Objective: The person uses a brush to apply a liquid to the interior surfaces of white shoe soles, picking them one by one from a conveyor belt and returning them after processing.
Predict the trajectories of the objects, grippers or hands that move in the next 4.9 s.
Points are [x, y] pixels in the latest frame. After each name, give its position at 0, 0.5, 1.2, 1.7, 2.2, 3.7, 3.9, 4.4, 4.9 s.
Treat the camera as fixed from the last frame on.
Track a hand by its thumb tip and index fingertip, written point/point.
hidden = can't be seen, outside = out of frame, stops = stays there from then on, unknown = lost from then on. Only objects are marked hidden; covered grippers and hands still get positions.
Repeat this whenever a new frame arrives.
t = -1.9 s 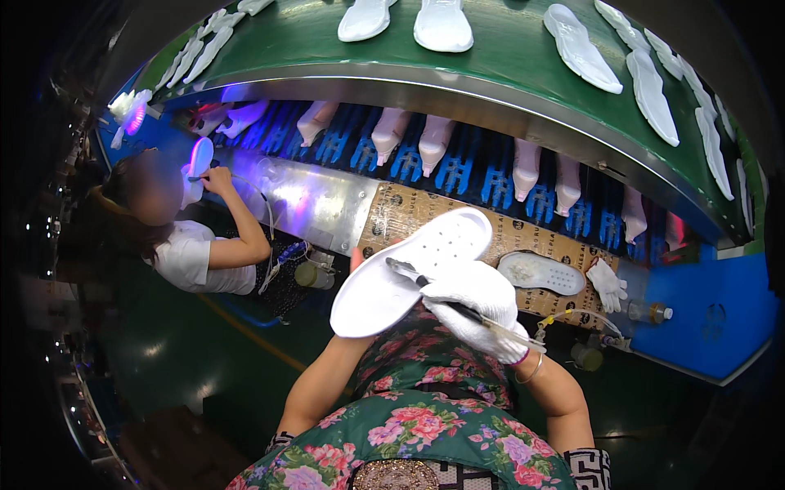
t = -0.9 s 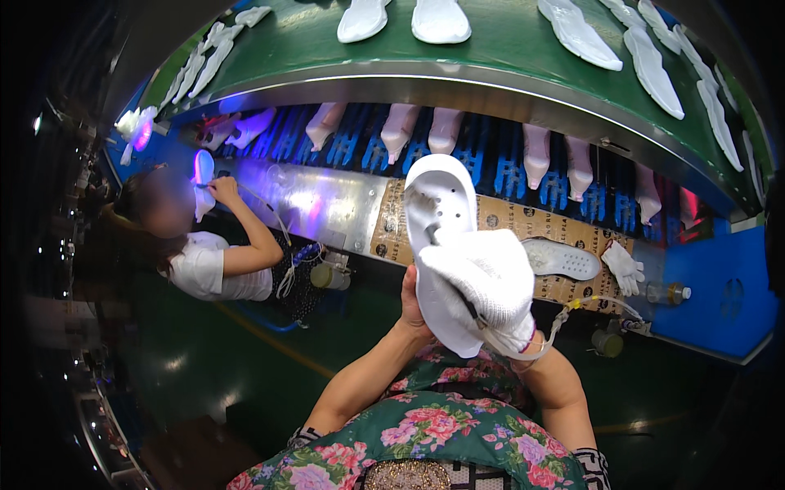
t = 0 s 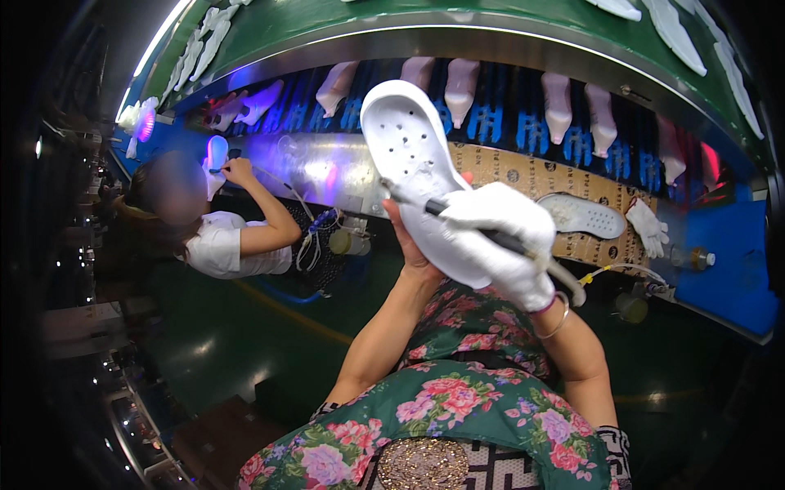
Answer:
black-handled brush with feed tube: [444, 211] [445, 217] [443, 245] [451, 243] [439, 254] [415, 266] [435, 233] [422, 237] [465, 180]
white shoe sole: [426, 181] [409, 162] [409, 158] [400, 162] [424, 190] [398, 171] [401, 179] [380, 203] [172, 126]
left hand: [374, 204]/[441, 164] [357, 190]/[442, 148] [362, 174]/[438, 142] [351, 170]/[434, 149] [370, 156]/[455, 157] [363, 155]/[442, 152] [373, 159]/[428, 151] [364, 193]/[411, 179] [221, 104]/[277, 61]
right hand: [459, 239]/[453, 218] [455, 241]/[446, 229] [452, 262]/[444, 255] [455, 261]/[450, 247] [447, 273]/[441, 263] [424, 280]/[417, 270] [444, 249]/[438, 233] [434, 251]/[427, 237] [479, 182]/[479, 167]

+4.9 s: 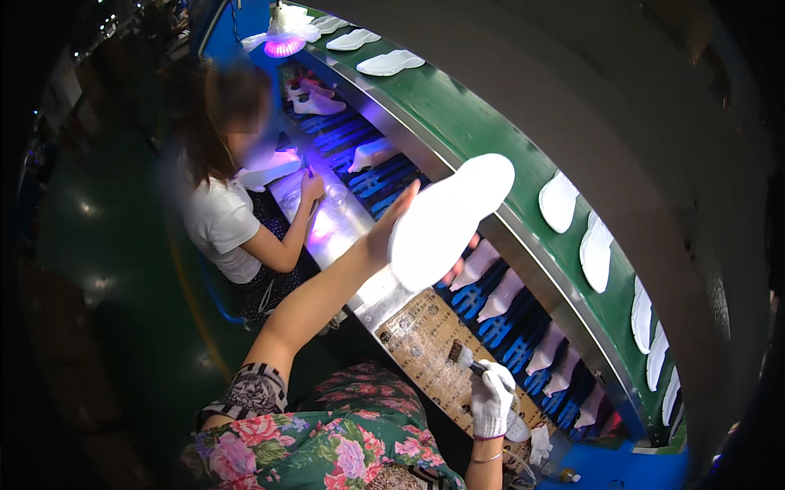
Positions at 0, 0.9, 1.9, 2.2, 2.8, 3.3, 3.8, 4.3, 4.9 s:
black-handled brush with feed tube: [477, 369] [459, 351] [455, 352] [473, 354] [479, 386] [486, 375] [479, 361] [450, 360] [448, 347]
white shoe sole: [450, 220] [472, 113] [488, 125] stops
white shoe sole: [390, 62] [390, 62] [357, 129] [327, 227] [429, 389] [450, 371] [452, 372] [429, 350] [422, 338]
left hand: [412, 178]/[477, 208] [489, 138]/[473, 100] [346, 161]/[331, 161] [252, 197]/[261, 185] [426, 357]/[441, 369] [407, 334]/[472, 366] [432, 351]/[459, 365] [405, 330]/[442, 337] [393, 319]/[427, 320]
right hand: [486, 376]/[491, 367] [467, 356]/[469, 349] [464, 356]/[466, 348] [484, 360]/[486, 350] [482, 397]/[489, 386] [485, 387]/[494, 375] [470, 376]/[477, 366] [453, 373]/[458, 368] [446, 361]/[451, 356]

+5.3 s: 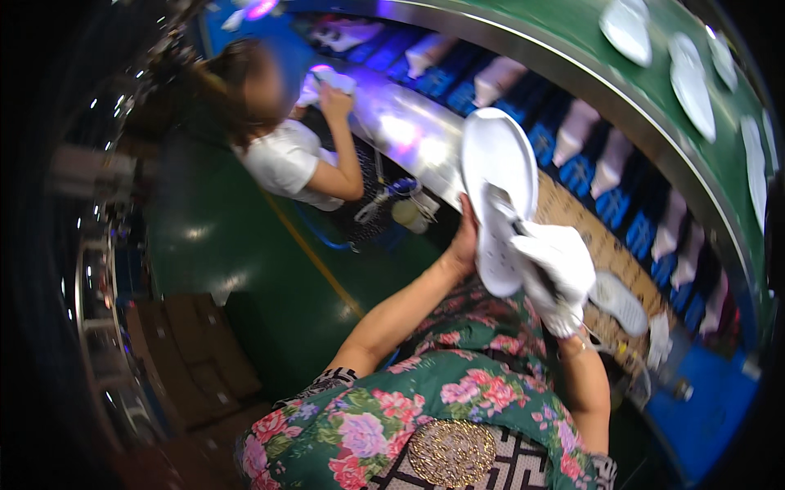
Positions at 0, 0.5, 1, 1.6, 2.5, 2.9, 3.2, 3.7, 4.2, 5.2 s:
black-handled brush with feed tube: [521, 233] [501, 264] [514, 251] [485, 273] [474, 285] [496, 264] [546, 233] [541, 235] [539, 229] [550, 202]
white shoe sole: [499, 202] [478, 180] [467, 176] [496, 175] [521, 229] [519, 221] [514, 195] [520, 219] [512, 209] [527, 215]
left hand: [455, 191]/[515, 190] [434, 179]/[522, 205] [425, 169]/[509, 190] [447, 150]/[524, 179] [525, 197]/[526, 224] [529, 192]/[523, 218] [494, 159]/[529, 167] [509, 217]/[527, 218] [478, 213]/[524, 200] [497, 210]/[539, 210]
right hand: [519, 257]/[521, 240] [502, 282]/[499, 272] [513, 272]/[516, 258] [483, 295]/[482, 283] [481, 302]/[476, 292] [504, 281]/[496, 271] [551, 242]/[554, 231] [536, 239]/[540, 231] [538, 233]/[540, 225] [555, 219]/[556, 206]

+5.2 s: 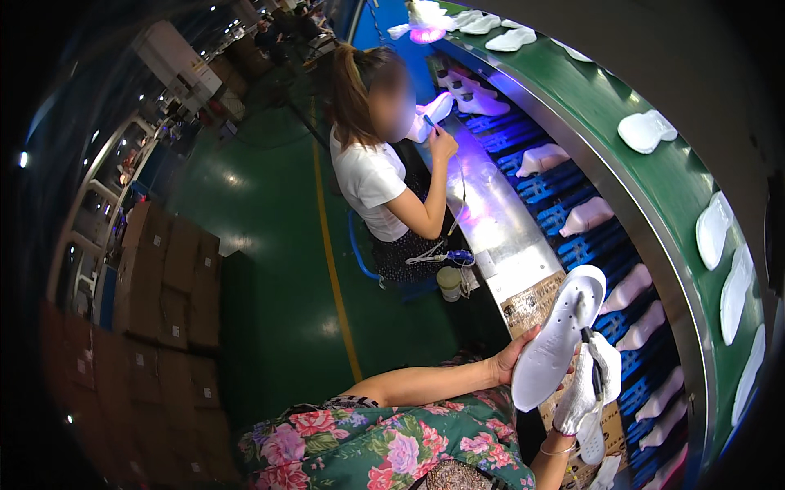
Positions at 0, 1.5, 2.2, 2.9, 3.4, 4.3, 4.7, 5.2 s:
black-handled brush with feed tube: [587, 338] [548, 338] [528, 345] [496, 363] [514, 351] [542, 341] [531, 358] [575, 355]
white shoe sole: [558, 338] [545, 282] [557, 288] [570, 298] [573, 295] [549, 296] [535, 304] [566, 111]
left hand: [537, 324]/[569, 338] [505, 264]/[568, 287] [522, 262]/[572, 289] [530, 257]/[578, 300] [530, 258]/[578, 299] [528, 268]/[557, 296] [515, 282]/[545, 301] [512, 72]/[590, 98]
right hand: [584, 353]/[591, 343] [542, 355]/[545, 347] [524, 362]/[527, 353] [493, 381]/[496, 371] [511, 367]/[515, 356] [545, 352]/[549, 343] [535, 367]/[542, 357] [580, 363]/[586, 355]

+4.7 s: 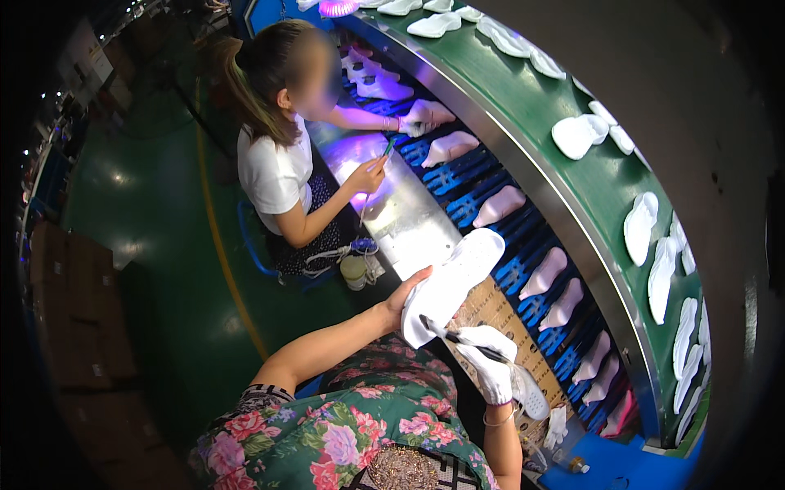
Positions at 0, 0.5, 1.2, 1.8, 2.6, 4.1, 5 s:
black-handled brush with feed tube: [457, 339] [499, 330] [475, 326] [473, 332] [516, 349] [537, 374] [504, 352]
white shoe sole: [451, 287] [481, 103] [498, 53] [499, 54] [499, 54] hidden hidden
white shoe sole: [434, 24] [434, 24] [434, 24] [386, 8] [407, 296] [480, 373] [464, 339]
left hand: [429, 268]/[461, 283] [429, 65]/[508, 92] [499, 73]/[469, 21] [399, 41]/[391, 33] [375, 211]/[381, 192] [456, 350]/[497, 351] [432, 310]/[476, 315]
right hand: [463, 347]/[468, 337] [505, 337]/[510, 329] [481, 331]/[485, 324] [478, 336]/[483, 329] [523, 358]/[530, 347] [522, 388]/[535, 388] [494, 369]/[503, 364]

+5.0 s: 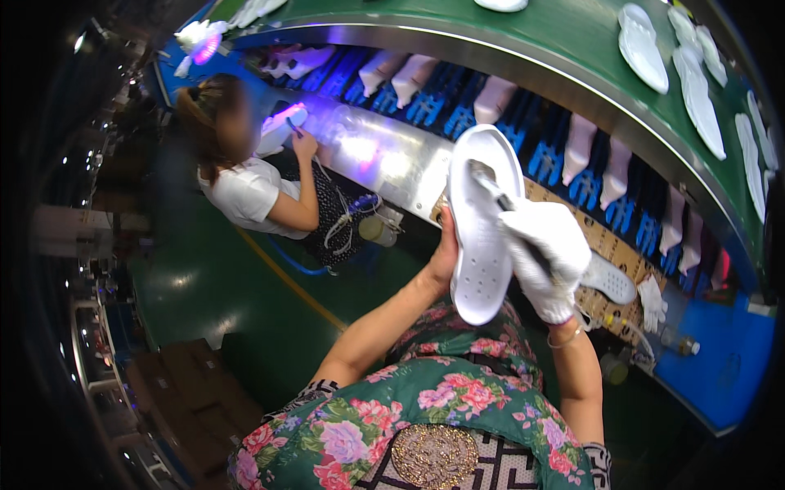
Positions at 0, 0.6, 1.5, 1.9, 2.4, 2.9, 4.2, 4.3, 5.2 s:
black-handled brush with feed tube: [508, 206] [475, 241] [440, 259] [438, 266] [443, 266] [457, 262] [480, 239] [476, 240] [488, 161]
white shoe sole: [483, 224] [453, 196] [423, 172] [437, 168] [461, 180] [480, 208] [461, 229] [462, 222] [477, 201]
left hand: [434, 203]/[495, 200] [398, 186]/[482, 192] [373, 170]/[459, 174] [382, 153]/[470, 170] [429, 156]/[485, 180] [489, 179]/[494, 205] [435, 207]/[470, 205] [428, 210]/[463, 204] [437, 209]/[493, 200]
right hand: [511, 234]/[510, 219] [479, 264]/[477, 248] [446, 286]/[435, 276] [448, 287]/[438, 275] [449, 283]/[443, 273] [452, 273]/[447, 260] [482, 252]/[481, 240] [477, 257]/[476, 243] [492, 203]/[482, 171]

